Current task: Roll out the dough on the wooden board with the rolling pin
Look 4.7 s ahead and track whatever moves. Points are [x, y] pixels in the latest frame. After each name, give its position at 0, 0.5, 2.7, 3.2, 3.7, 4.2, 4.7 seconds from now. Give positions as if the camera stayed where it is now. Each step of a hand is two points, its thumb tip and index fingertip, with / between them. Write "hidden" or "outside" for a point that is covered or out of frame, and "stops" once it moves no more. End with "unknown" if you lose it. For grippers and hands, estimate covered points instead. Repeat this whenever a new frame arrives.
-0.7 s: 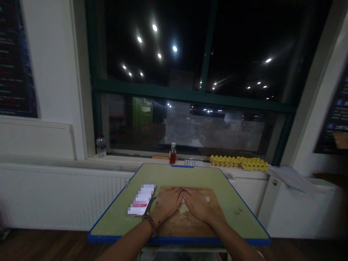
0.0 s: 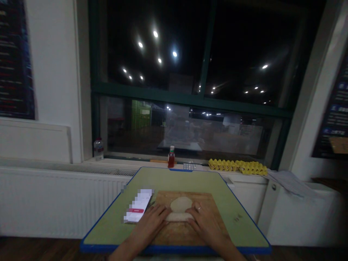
pale wooden rolling pin: [180, 217] [198, 183] [205, 187] [187, 190] [184, 190] [185, 190] [187, 195]
left hand: [166, 220]/[172, 213] [175, 186]/[172, 178] [187, 225]/[184, 202] [182, 220]/[184, 209] [191, 217]/[188, 200] [189, 216]/[188, 205] [190, 218]/[189, 201]
right hand: [189, 220]/[187, 213] [202, 196]/[201, 194] [206, 187]/[200, 187] [192, 196]/[191, 189] [192, 197]/[189, 190] [191, 197]/[189, 191] [190, 201]/[188, 195]

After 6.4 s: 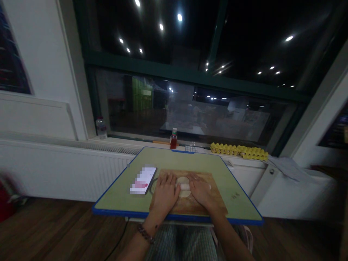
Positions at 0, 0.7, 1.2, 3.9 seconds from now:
pale wooden rolling pin: [185, 186] [184, 190] [184, 193] [184, 178]
left hand: [178, 185]/[178, 177] [179, 195]/[179, 183] [180, 200]/[179, 186] [178, 170]/[174, 170]
right hand: [191, 182]/[187, 177] [192, 189]/[188, 181] [192, 190]/[189, 182] [190, 167]/[192, 169]

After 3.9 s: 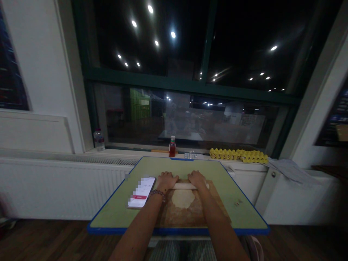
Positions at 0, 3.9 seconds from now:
right hand: [190, 175]/[192, 177] [188, 182]/[186, 182]

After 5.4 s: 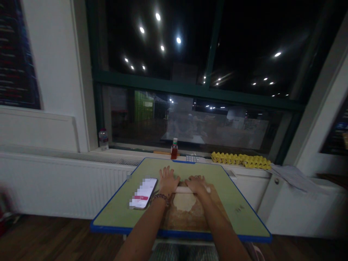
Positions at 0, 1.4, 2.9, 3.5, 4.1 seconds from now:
left hand: [178, 177]/[174, 171] [177, 178]/[172, 178] [177, 179]/[175, 180] [177, 178]/[173, 181] unknown

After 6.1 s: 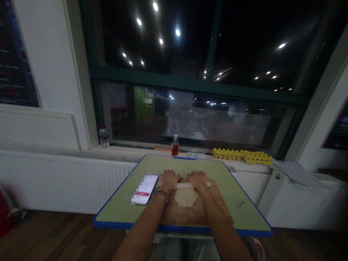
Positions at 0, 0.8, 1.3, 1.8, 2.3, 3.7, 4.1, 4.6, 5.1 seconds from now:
right hand: [189, 175]/[192, 177] [190, 180]/[189, 182] [189, 182]/[188, 182] [187, 175]/[191, 174] stops

